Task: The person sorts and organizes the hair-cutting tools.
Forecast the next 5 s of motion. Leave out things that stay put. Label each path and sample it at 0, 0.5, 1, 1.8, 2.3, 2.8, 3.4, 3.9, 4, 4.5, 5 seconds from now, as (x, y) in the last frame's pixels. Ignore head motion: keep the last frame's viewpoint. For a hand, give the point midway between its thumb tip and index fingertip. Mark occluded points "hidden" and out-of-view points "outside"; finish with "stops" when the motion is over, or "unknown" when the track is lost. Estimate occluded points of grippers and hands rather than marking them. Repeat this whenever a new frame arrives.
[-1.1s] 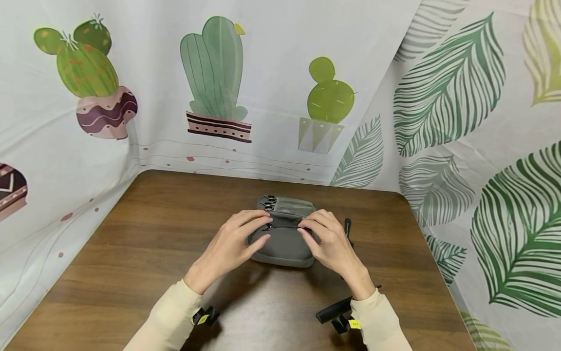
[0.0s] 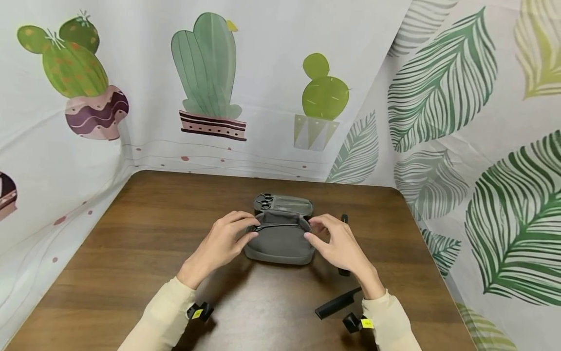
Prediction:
left hand: (253, 228) (256, 226) (263, 227) (264, 228) (262, 226) (260, 225) (268, 223) (258, 213) (256, 216) (252, 230) (248, 232)
right hand: (301, 228) (306, 237) stops

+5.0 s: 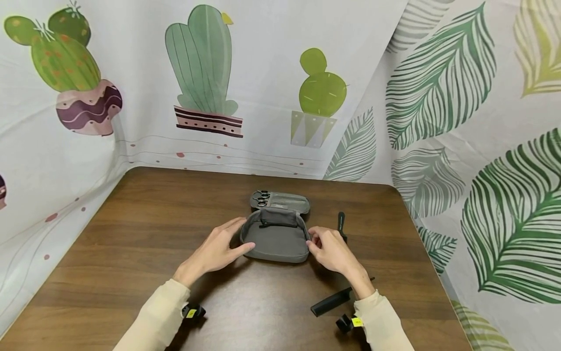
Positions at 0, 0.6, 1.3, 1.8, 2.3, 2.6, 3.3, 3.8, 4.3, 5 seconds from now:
black rat-tail comb: (342, 297) (342, 297) (342, 297) (342, 297) (334, 299) (334, 299) (335, 298) (334, 298) (336, 269) (325, 228)
right hand: (301, 237) (301, 236) (307, 246) (316, 282) (317, 294) (317, 297) (318, 298) (318, 294) (325, 265) (331, 215)

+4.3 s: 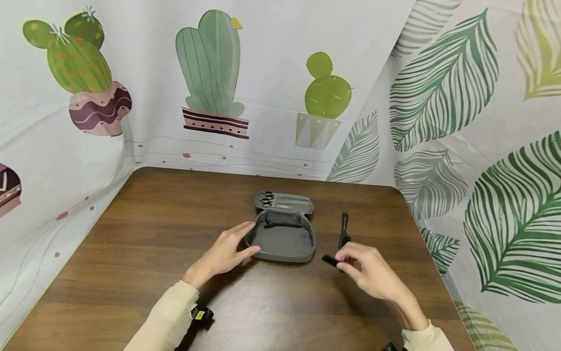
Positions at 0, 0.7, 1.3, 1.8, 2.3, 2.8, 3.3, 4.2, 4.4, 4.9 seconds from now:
black rat-tail comb: (343, 266) (332, 227) (320, 220) (319, 221) (317, 220) (316, 222) (316, 223) (309, 218) (304, 216) (301, 221)
left hand: (251, 233) (251, 233) (250, 233) (251, 230) (274, 227) (295, 234) (297, 236) (287, 230) (281, 228) (271, 228)
right hand: (330, 264) (336, 215) (328, 205) (326, 205) (328, 207) (327, 208) (326, 208) (325, 204) (330, 200) (311, 211)

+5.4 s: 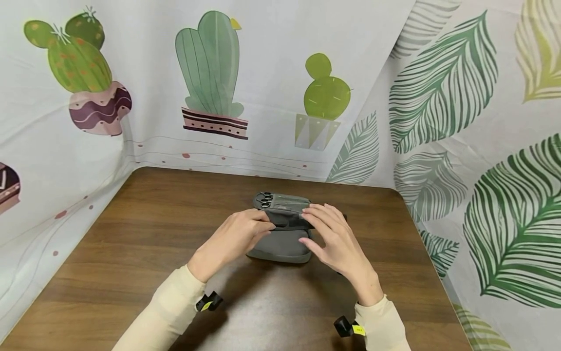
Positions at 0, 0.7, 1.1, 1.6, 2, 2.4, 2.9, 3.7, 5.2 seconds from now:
black rat-tail comb: (290, 227) (290, 230) (290, 229) (293, 226) (291, 223) (289, 223) (288, 226) (288, 228) (279, 230)
left hand: (267, 231) (266, 232) (268, 230) (270, 215) (268, 214) (269, 216) (270, 220) (270, 222) (241, 225)

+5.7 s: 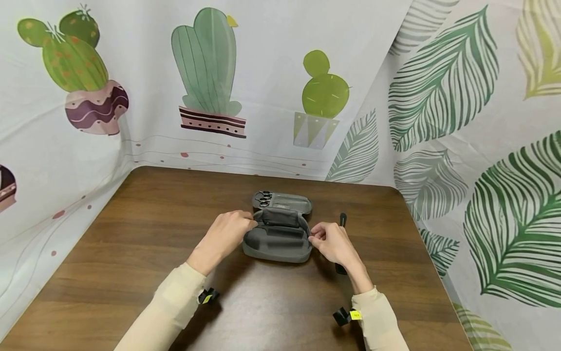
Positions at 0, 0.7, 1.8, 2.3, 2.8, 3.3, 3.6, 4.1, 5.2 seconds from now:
left hand: (242, 225) (251, 228) (255, 229) (255, 228) (255, 230) (255, 230) (255, 230) (256, 232) (241, 216)

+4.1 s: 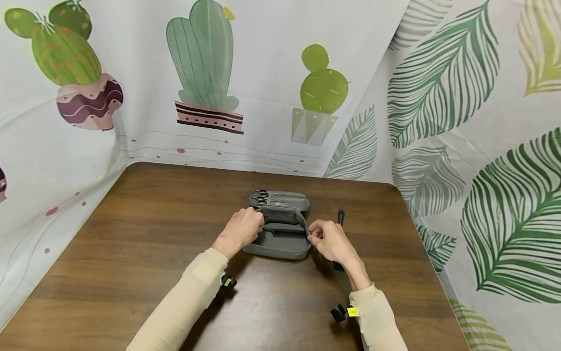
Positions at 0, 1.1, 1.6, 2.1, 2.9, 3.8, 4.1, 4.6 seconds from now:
left hand: (253, 229) (239, 213) (235, 221) stops
right hand: (303, 233) (302, 234) (302, 234) (307, 226) (330, 239) (333, 244) (336, 246) (342, 245)

